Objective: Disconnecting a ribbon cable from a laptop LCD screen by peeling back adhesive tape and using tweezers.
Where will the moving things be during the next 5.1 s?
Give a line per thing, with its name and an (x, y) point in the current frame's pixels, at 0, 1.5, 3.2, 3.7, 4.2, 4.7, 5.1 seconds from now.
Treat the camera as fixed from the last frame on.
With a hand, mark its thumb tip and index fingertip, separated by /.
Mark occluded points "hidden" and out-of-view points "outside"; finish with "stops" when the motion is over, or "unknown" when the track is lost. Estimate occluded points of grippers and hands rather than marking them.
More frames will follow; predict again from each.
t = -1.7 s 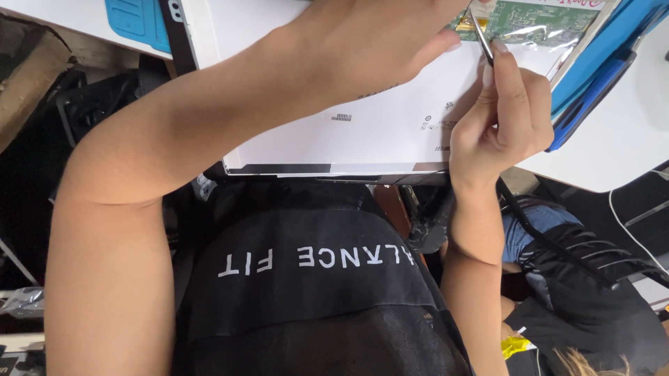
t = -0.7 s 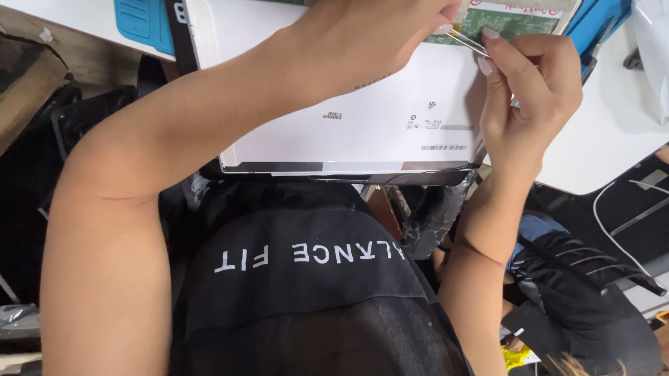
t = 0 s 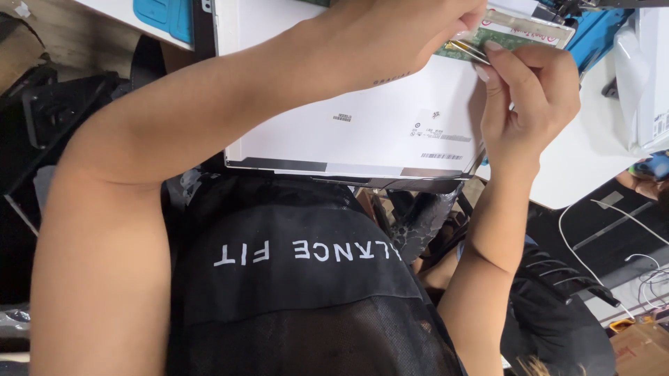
metal tweezers: (479, 55) (468, 57) (491, 51) (532, 80) (543, 81) hidden hidden
ribbon cable with yellow adhesive tape: (453, 44) (452, 42) (471, 35) (465, 40) (459, 46) (454, 52) (449, 58)
left hand: (457, 20)/(447, 31) (440, 16)/(432, 30) (444, 45)/(481, 2) (458, 34)/(446, 38) (454, 35)/(450, 50) (454, 34)/(450, 47) (461, 37)/(447, 49)
right hand: (494, 60)/(495, 48) (486, 64)/(476, 64) (502, 56)/(497, 53) (525, 82)/(530, 67) (539, 95)/(545, 87) (521, 89)/(524, 84) (463, 61)/(477, 54)

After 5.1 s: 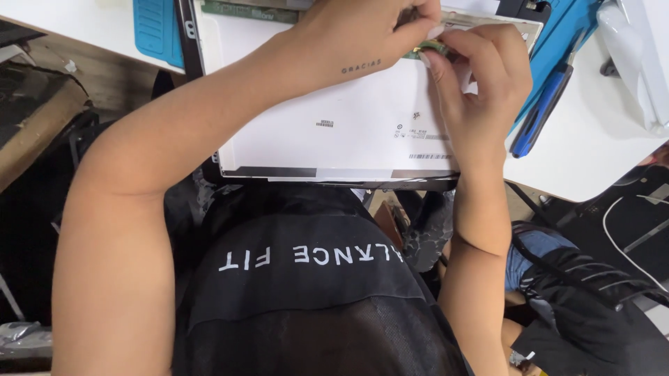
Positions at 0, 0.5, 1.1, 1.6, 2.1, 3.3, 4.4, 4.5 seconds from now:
ribbon cable with yellow adhesive tape: (420, 47) (429, 48) (430, 48) (439, 45) (437, 38) (434, 23) (435, 19) (436, 16)
left hand: (430, 27)/(418, 40) (422, 46)/(415, 45) (424, 17)/(421, 27) (432, 22)/(422, 35) (425, 14)/(423, 24) outside/(424, 6) outside/(425, 12) outside/(425, 2)
right hand: (431, 47)/(445, 39) (436, 43)/(439, 40) (442, 54)/(426, 56) (441, 48)/(429, 78) (433, 44)/(424, 54) (435, 28)/(424, 56) (435, 24)/(432, 53) (434, 25)/(431, 57)

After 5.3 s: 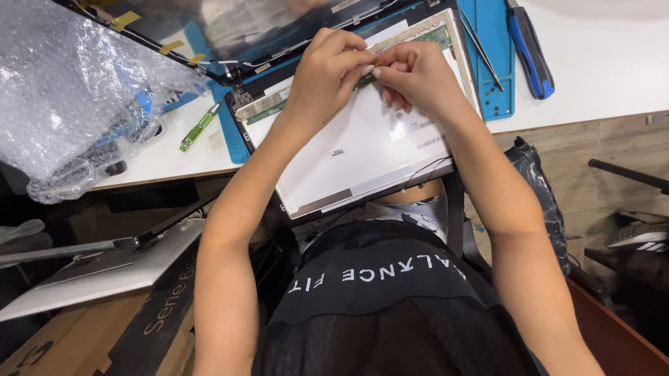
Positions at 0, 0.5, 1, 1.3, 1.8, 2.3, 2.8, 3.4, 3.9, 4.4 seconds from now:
left hand: (367, 62)/(374, 57) (352, 59)/(360, 71) (339, 65)/(354, 75) (343, 59)/(354, 76) (346, 58)/(359, 67) (354, 68)/(363, 68) (353, 56)/(361, 67) (367, 58)/(362, 59) (359, 55)/(364, 57) (371, 65)/(367, 62)
right hand: (371, 69)/(366, 74) (377, 68)/(366, 76) (379, 69)/(371, 75) (377, 73)/(374, 76) (370, 72)/(375, 84) (370, 72)/(378, 86) (371, 72)/(378, 90) (368, 69)/(378, 85) (369, 74)/(370, 84) (379, 73)/(368, 77)

